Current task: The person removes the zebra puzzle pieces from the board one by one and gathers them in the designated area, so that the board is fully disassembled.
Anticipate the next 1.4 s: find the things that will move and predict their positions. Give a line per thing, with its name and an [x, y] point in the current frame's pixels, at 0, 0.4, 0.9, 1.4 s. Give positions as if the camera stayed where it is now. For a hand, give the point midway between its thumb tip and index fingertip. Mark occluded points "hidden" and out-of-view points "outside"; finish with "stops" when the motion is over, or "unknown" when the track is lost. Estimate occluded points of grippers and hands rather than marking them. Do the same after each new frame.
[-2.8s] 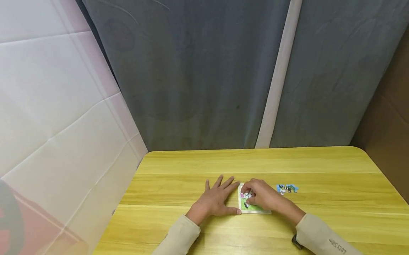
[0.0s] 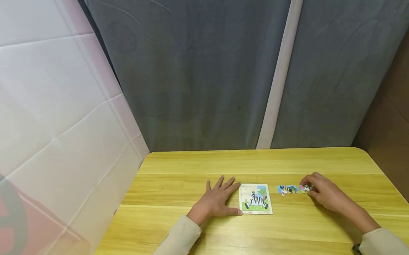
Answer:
puzzle piece with pink zebra muzzle: [305, 188] [304, 189] [304, 190] [296, 193]
right hand: [293, 189] [292, 189] [292, 190] [285, 193]

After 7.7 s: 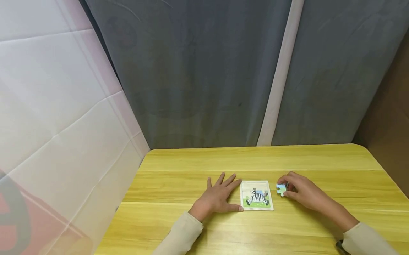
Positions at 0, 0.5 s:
blue and green corner puzzle piece: [281, 189] [290, 192]
right hand: [270, 188] [279, 191]

